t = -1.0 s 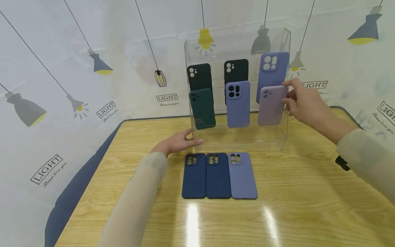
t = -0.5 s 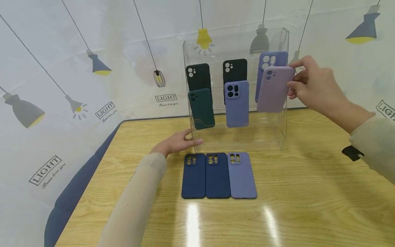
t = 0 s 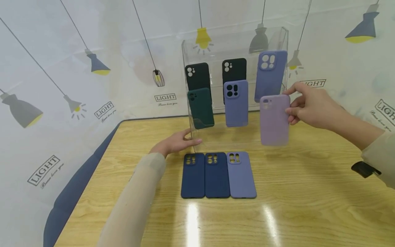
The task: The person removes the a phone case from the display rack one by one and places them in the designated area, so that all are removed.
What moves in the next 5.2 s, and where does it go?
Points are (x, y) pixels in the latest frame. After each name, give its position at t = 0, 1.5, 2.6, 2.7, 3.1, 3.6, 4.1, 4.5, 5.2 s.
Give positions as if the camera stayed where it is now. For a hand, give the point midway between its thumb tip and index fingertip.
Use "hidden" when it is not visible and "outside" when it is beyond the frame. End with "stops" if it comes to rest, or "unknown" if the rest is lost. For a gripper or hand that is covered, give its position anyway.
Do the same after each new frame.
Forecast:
pink phone case: (275, 120) (266, 171) stops
right hand: (281, 105) (266, 154) (267, 159) (266, 158) (263, 144) (257, 121) (246, 89) (240, 88) (243, 91)

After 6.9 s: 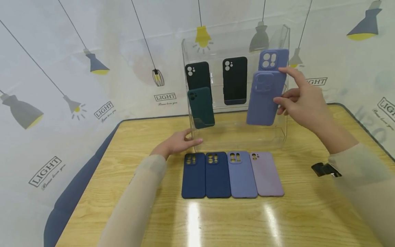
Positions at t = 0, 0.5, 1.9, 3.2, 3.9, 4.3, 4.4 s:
lavender phone case: (265, 98) (296, 145) (293, 173) (292, 172) (289, 176) stops
right hand: (273, 87) (296, 126) (289, 154) (291, 153) (279, 78) (235, 73) (224, 75)

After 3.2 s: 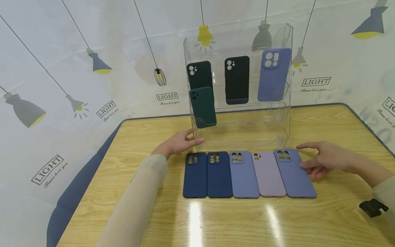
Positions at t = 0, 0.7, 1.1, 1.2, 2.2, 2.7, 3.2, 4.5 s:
dark green phone case: (203, 107) (203, 107) (203, 107) (203, 107) (203, 108) (203, 109) (203, 109) (241, 99)
right hand: (293, 153) (282, 78) (237, 72) (226, 75) (208, 99) (208, 100) (209, 101) (252, 90)

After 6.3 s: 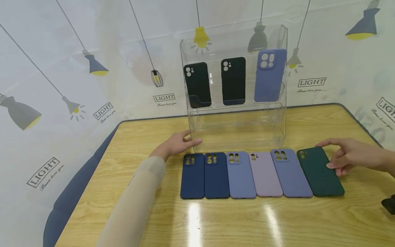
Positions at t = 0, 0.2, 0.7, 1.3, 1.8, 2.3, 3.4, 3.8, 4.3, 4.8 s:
lavender phone case: (270, 75) (270, 75) (270, 75) (270, 75) (270, 75) (270, 75) (269, 76) (262, 78) (266, 77) (268, 73)
right hand: (315, 152) (315, 153) (313, 155) (314, 142) (311, 94) (290, 58) (272, 63) (261, 63) (268, 65) (272, 60)

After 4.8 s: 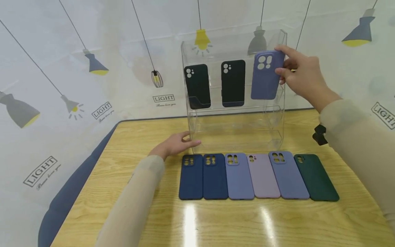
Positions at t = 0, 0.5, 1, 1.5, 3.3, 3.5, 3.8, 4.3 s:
lavender phone case: (267, 75) (282, 66) (318, 109) (350, 155) hidden (345, 176) (347, 183) (347, 183)
right hand: (271, 63) (293, 55) (321, 88) (345, 127) unknown

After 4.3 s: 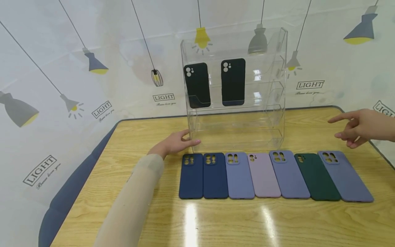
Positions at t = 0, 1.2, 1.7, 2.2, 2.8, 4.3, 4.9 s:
black phone case: (233, 82) (233, 82) (233, 82) (233, 82) (237, 82) (169, 157) (168, 176)
left hand: (197, 134) (197, 135) (194, 80) (229, 69) (230, 72) (169, 140) (166, 161)
right hand: (325, 128) (268, 129) stops

